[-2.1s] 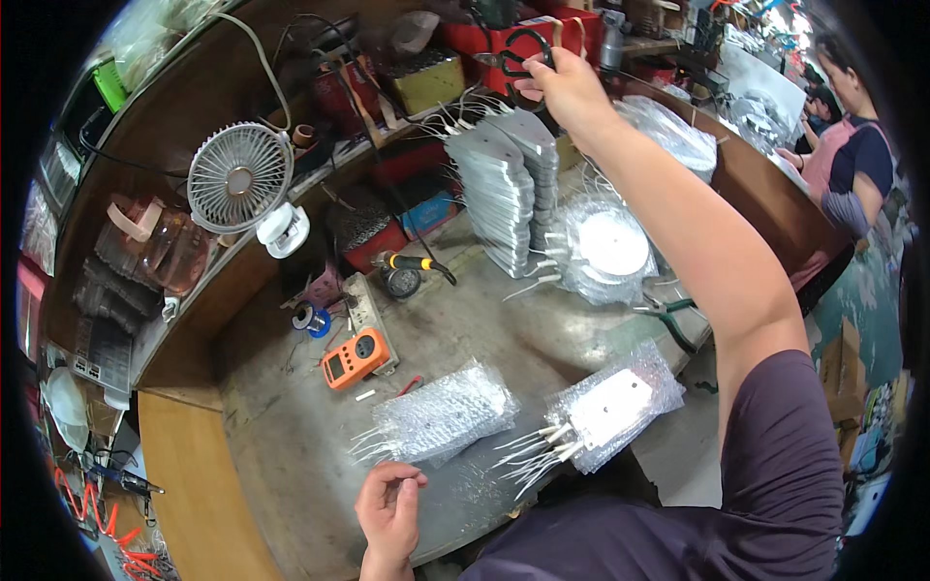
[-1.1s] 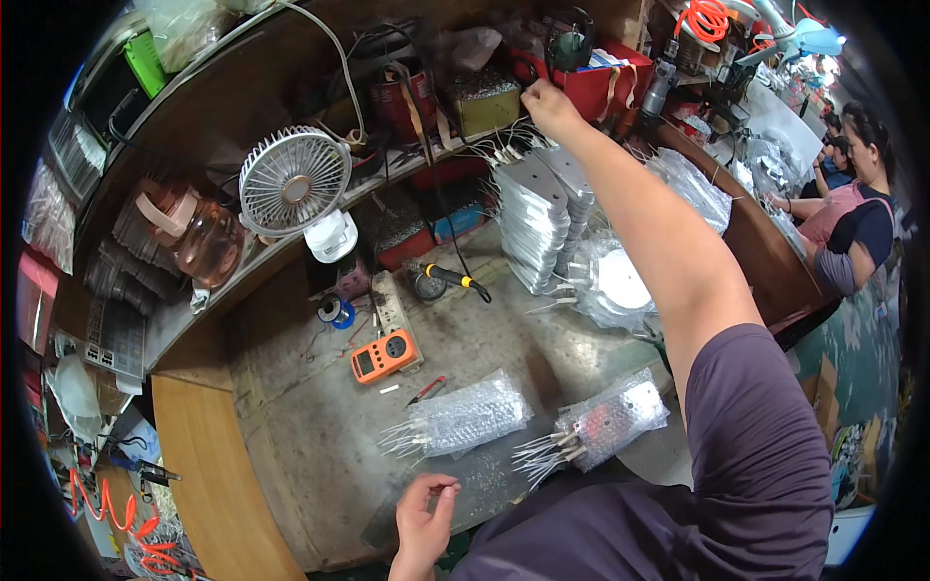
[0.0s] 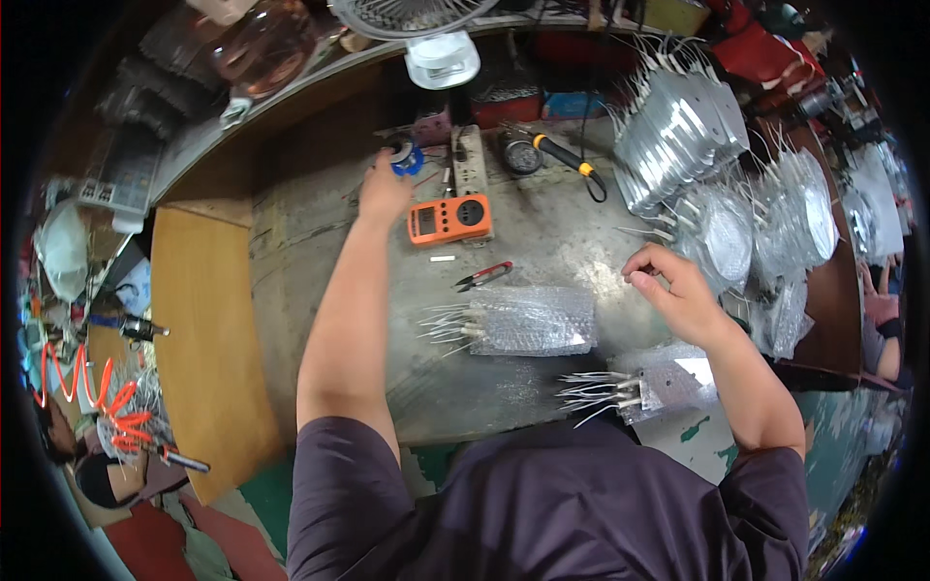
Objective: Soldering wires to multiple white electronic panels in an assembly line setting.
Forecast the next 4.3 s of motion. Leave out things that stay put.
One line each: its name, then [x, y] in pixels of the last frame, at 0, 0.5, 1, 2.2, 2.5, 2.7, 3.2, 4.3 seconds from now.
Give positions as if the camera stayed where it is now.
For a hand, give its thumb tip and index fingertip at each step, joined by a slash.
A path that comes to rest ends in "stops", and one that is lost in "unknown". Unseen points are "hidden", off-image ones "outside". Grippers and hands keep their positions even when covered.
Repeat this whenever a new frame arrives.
blue spool of solder wire: [404, 157] [398, 164] [399, 293] [434, 348] [438, 343] [444, 341] [443, 346] hidden
left hand: [405, 178]/[388, 150] [398, 163]/[388, 161] [399, 306]/[388, 287] [460, 400]/[437, 363] [450, 390]/[444, 360] [459, 384]/[449, 356] [463, 381]/[444, 365] [351, 377]/[348, 357]
right hand: [635, 279]/[631, 275] [560, 194]/[553, 196] [433, 250]/[416, 263] [473, 373]/[467, 370] [476, 373]/[472, 361] [475, 371]/[477, 356] [483, 368]/[480, 354] [549, 399]/[549, 390]

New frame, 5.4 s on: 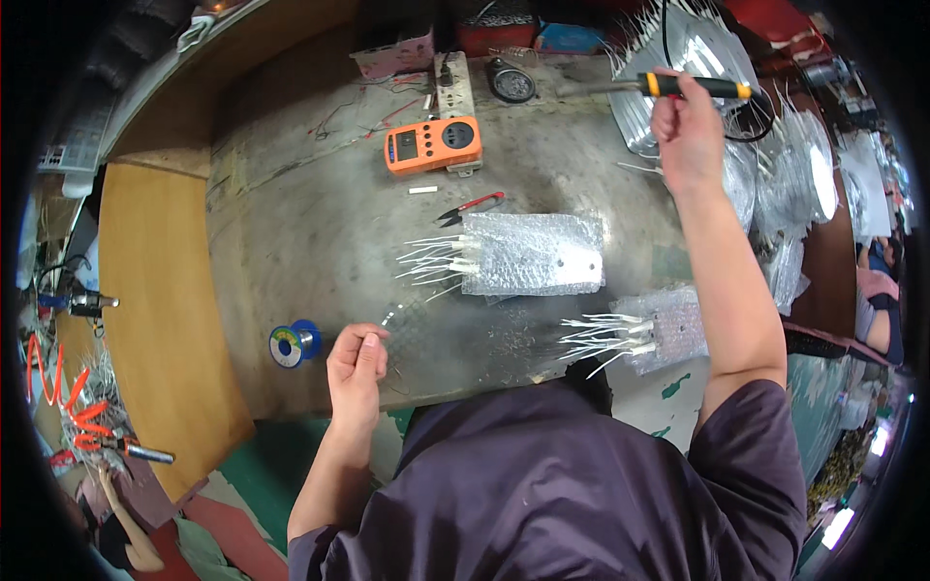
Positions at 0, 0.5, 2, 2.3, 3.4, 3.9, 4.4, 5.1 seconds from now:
black and yellow soldering iron: [668, 86] [658, 212] [505, 214] [502, 220] [495, 238] stops
left hand: [377, 336]/[389, 339] [325, 300]/[338, 295] [360, 262]/[362, 258] [366, 264]/[365, 261] stops
right hand: [682, 79]/[655, 73] [723, 239]/[692, 225] [506, 220]/[509, 207] [520, 234]/[504, 204] [510, 262]/[501, 221] [509, 271]/[504, 223] [509, 278]/[503, 228] [513, 278]/[503, 227]

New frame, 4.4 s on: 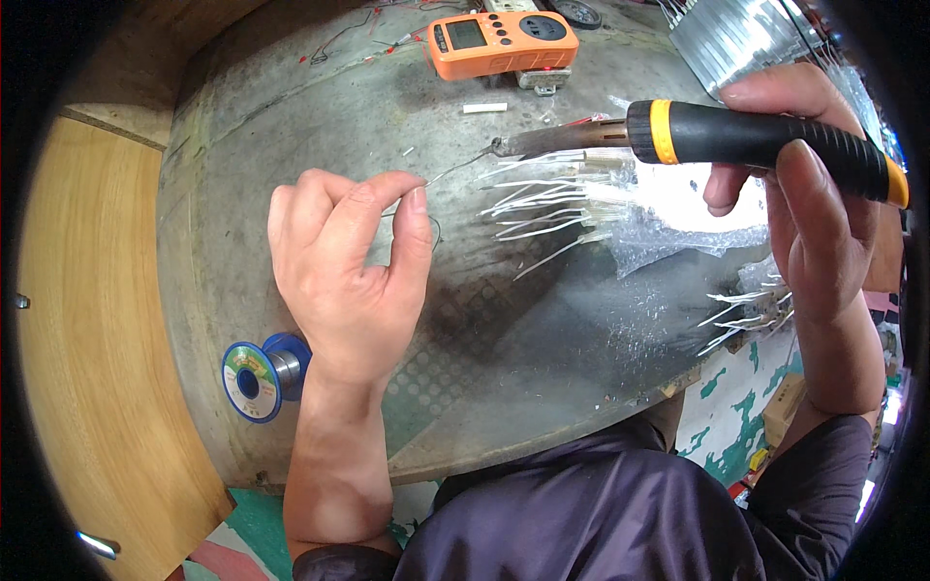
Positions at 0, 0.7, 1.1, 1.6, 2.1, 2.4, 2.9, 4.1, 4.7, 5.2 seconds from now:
black and yellow soldering iron: [699, 132] [700, 136] [702, 134] [734, 151] [686, 140] [687, 143] [693, 146] hidden [703, 177] [703, 178]
left hand: [414, 201]/[412, 190] [414, 200]/[415, 187] [411, 202]/[412, 188] [414, 205]/[413, 195] [428, 201]/[426, 191] [432, 201]/[429, 189] [431, 199]/[428, 187] [407, 219]/[406, 217] stops
right hand: [799, 163]/[732, 92] [805, 164]/[734, 89] [803, 164]/[738, 92] [848, 188]/[783, 106] [779, 153]/[717, 95] [774, 158]/[714, 101] [775, 163]/[721, 103] unknown

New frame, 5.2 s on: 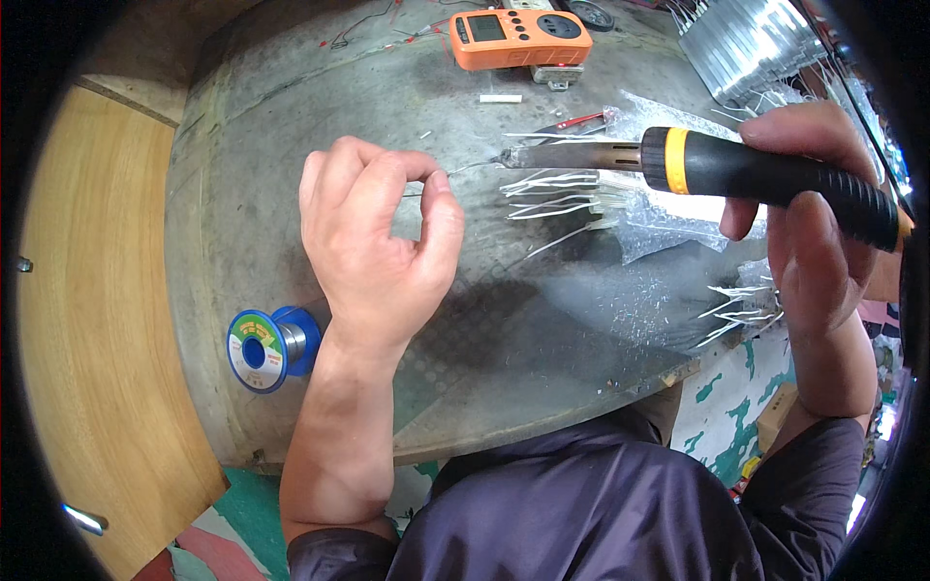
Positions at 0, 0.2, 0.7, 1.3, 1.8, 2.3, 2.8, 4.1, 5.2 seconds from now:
black and yellow soldering iron: [709, 164] [728, 166] [712, 171] [709, 173] [769, 186] [759, 207] [747, 211] [730, 209] [731, 203]
left hand: [431, 187]/[434, 186] [434, 188]/[437, 187] [443, 187]/[444, 184] [445, 186]/[447, 183] [442, 194]/[443, 191] [458, 208]/[464, 201] [461, 209]/[467, 203] [465, 213]/[468, 208] [441, 212]/[442, 209]
right hand: [815, 206]/[761, 126] [825, 218]/[776, 131] [809, 213]/[756, 135] [812, 216]/[759, 138] [869, 247]/[819, 155] [868, 259]/[819, 172] [851, 260]/[804, 172] [825, 255]/[778, 166] [854, 262]/[799, 162]

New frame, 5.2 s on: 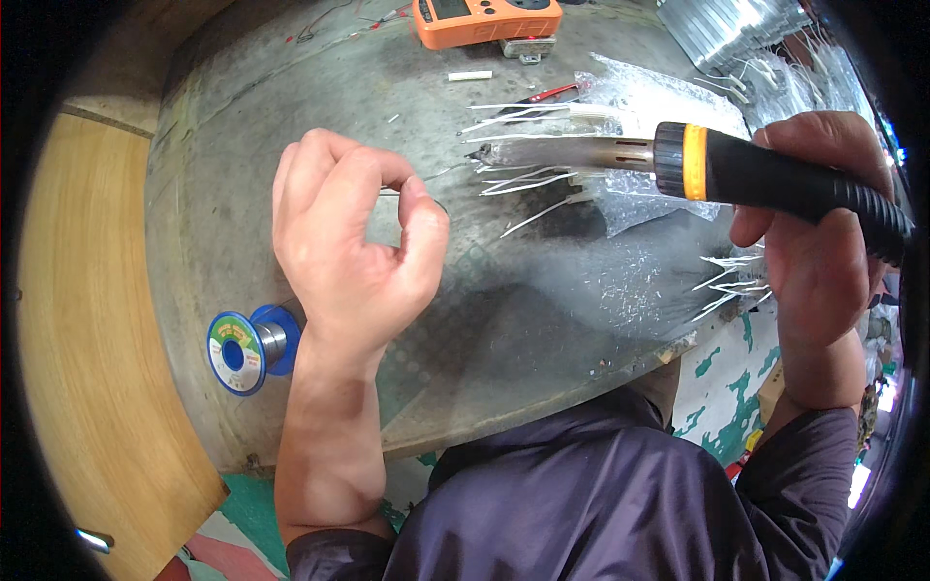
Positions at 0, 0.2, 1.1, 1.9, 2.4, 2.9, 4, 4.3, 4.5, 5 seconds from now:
black and yellow soldering iron: [718, 166] [716, 168] [718, 167] [672, 225] [663, 221] [665, 217] [690, 238] [686, 246] [688, 251] [693, 250]
left hand: [406, 196]/[405, 192] [408, 196]/[407, 193] [410, 195]/[407, 190] [417, 184]/[418, 190] [427, 182]/[428, 189] [427, 180]/[428, 187] [432, 196]/[427, 198] stops
right hand: [857, 226]/[789, 121] [846, 223]/[783, 123] [853, 229]/[787, 123] [745, 284]/[718, 190] [724, 273]/[705, 183] [728, 266]/[709, 183] [764, 301]/[730, 208] [761, 301]/[725, 214] [762, 308]/[723, 218] [763, 312]/[730, 218]

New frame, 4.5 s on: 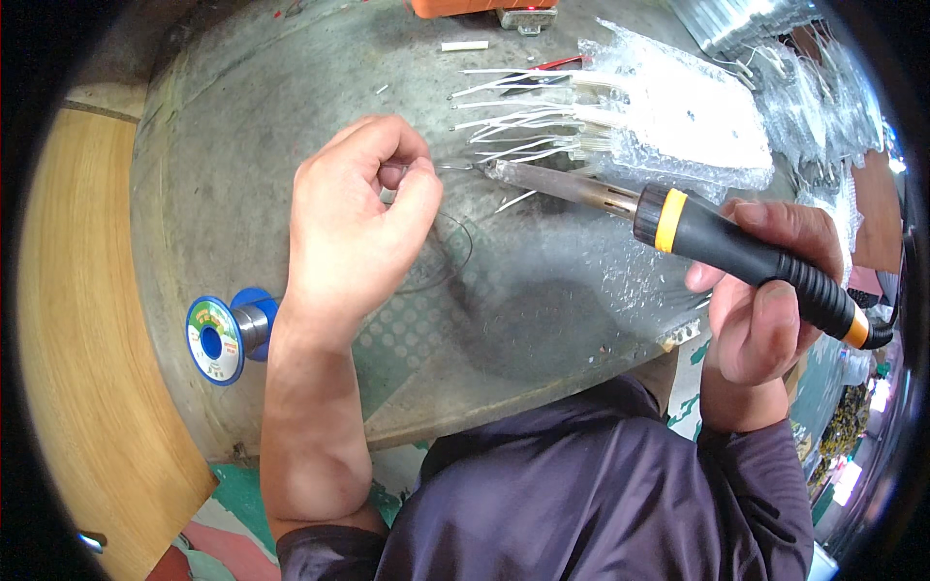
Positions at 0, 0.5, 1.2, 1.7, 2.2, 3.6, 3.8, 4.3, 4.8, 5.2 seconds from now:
black and yellow soldering iron: [695, 231] [700, 230] [675, 224] [674, 223] [690, 237] [725, 252] [705, 251] [702, 249] [697, 254] [695, 255]
left hand: [418, 170]/[416, 174] [421, 169]/[416, 171] [429, 172]/[425, 175] [435, 173]/[432, 173] [449, 177]/[447, 179] [178, 191]/[213, 141] [446, 279]/[464, 259] [434, 234]/[417, 225] [447, 230]/[427, 227] [446, 227]/[431, 230]
right hand: [776, 299]/[733, 198] [776, 304]/[740, 198] [727, 278]/[727, 202] [725, 279]/[724, 203] [736, 294]/[736, 219] [791, 314]/[765, 215] [771, 303]/[740, 211] [766, 296]/[732, 211] [762, 296]/[729, 217] [757, 296]/[726, 214]

